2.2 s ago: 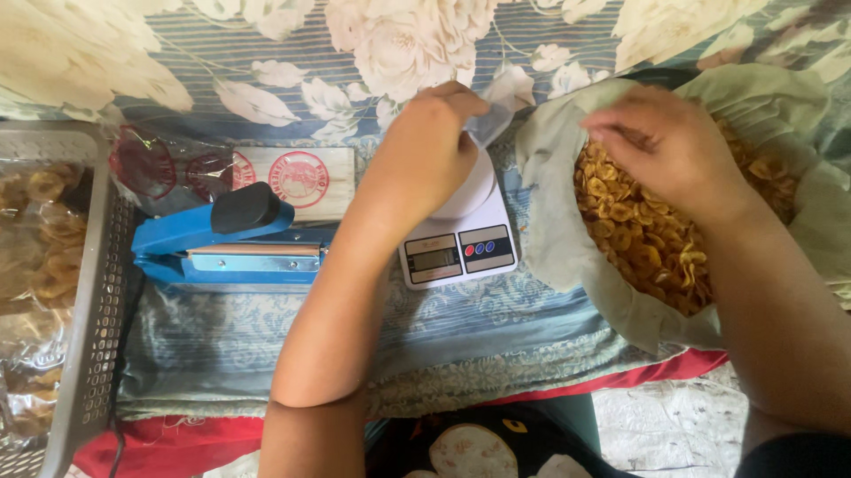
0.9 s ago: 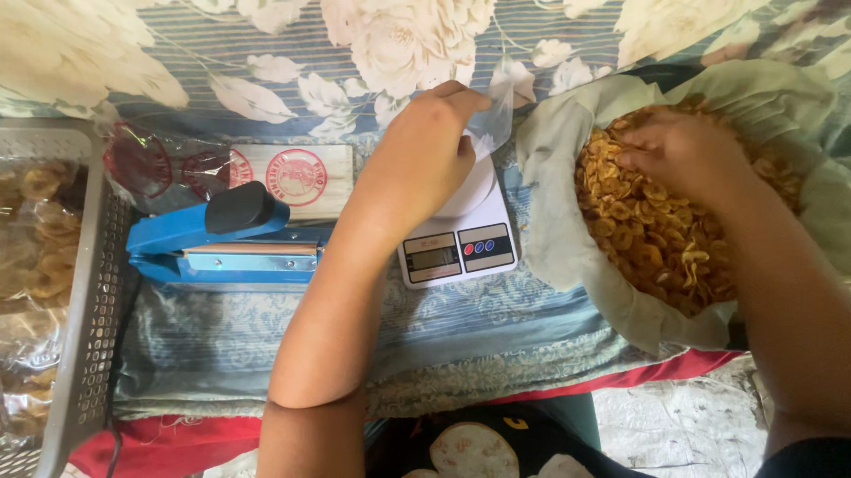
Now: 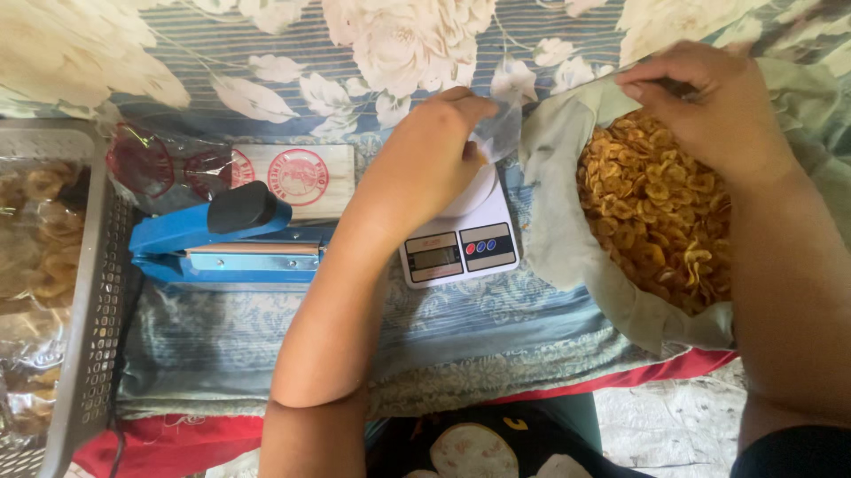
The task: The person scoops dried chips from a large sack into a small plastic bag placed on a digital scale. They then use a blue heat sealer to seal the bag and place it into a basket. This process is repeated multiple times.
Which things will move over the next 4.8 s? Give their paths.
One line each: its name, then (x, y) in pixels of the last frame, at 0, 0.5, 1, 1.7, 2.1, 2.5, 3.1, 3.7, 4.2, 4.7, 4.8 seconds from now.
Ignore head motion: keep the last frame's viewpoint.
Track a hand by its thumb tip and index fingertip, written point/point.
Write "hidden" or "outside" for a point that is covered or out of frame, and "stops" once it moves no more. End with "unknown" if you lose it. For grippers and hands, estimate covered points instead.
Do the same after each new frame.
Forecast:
small clear plastic bag: (497, 130) (496, 141) (513, 150) (501, 138) (522, 152) (516, 143) (516, 149) (503, 143) (510, 145) (504, 145) (511, 146)
left hand: (465, 153)/(493, 114) (468, 155)/(496, 120) (490, 162)/(515, 129) (469, 151)/(495, 116) (494, 170)/(522, 132) (487, 163)/(516, 126) (498, 164)/(518, 131) (471, 154)/(499, 121) (481, 159)/(507, 128) (476, 156)/(501, 123) (480, 159)/(510, 122)
right hand: (631, 88)/(627, 79) (643, 134)/(643, 129) (538, 146)/(528, 126) (639, 167)/(637, 149) (606, 138)/(596, 120) (621, 189)/(627, 168) (546, 149)/(536, 134) (607, 164)/(612, 141) (545, 147)/(549, 113) (624, 213)/(624, 202) (630, 198)/(624, 188)

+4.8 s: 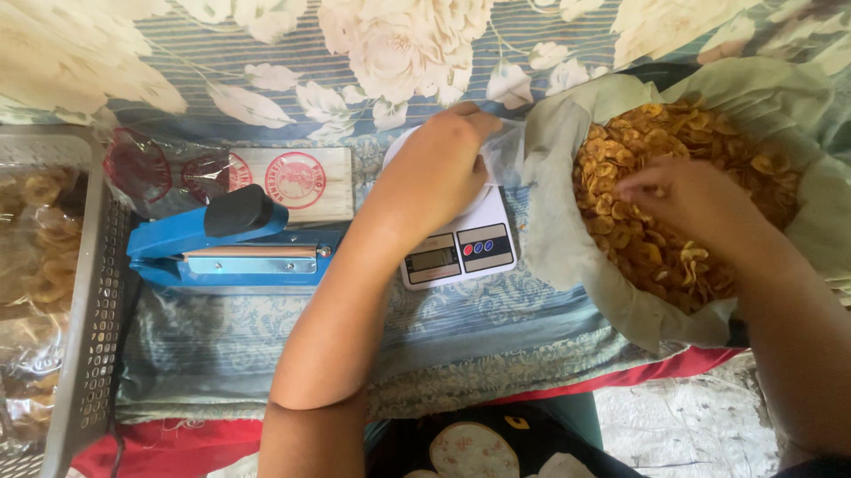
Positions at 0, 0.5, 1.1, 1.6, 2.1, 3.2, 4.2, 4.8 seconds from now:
small clear plastic bag: (504, 150) (504, 157) (517, 169) (506, 155) (515, 162) (497, 157) (507, 158) (518, 165)
left hand: (474, 164)/(502, 127) (474, 168)/(507, 134) (490, 177)/(520, 144) (474, 168)/(504, 133) (485, 176)/(515, 143) (467, 162)/(495, 128) (477, 164)/(502, 131) (489, 176)/(516, 135)
right hand: (623, 199)/(617, 190) (573, 155)/(556, 130) (616, 167)/(611, 153) (640, 139)/(632, 125) (653, 197)/(658, 186) (652, 184)/(650, 160) (674, 200)/(669, 180) (638, 133)/(620, 119)

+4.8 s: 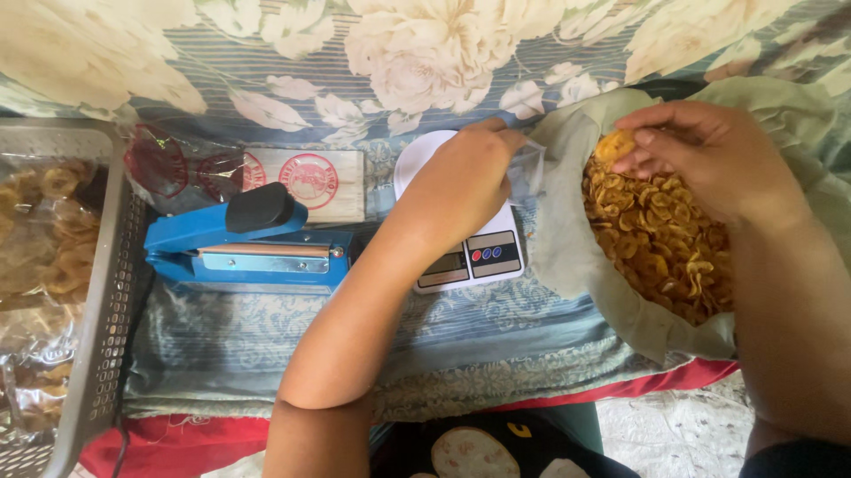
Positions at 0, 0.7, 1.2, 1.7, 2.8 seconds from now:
small clear plastic bag: (525, 170) (517, 167) (514, 162) (513, 161) (539, 160)
dried banana chip: (614, 146) (650, 146) (663, 151) (683, 156) (555, 125)
left hand: (496, 180)/(524, 141) (490, 176)/(517, 139) (488, 171)/(513, 137) (484, 167)/(510, 135) (543, 140)/(552, 102)
right hand: (643, 140)/(625, 127) (674, 139)/(671, 131) (686, 141)/(686, 139) (705, 139)/(699, 147) (581, 128)/(560, 109)

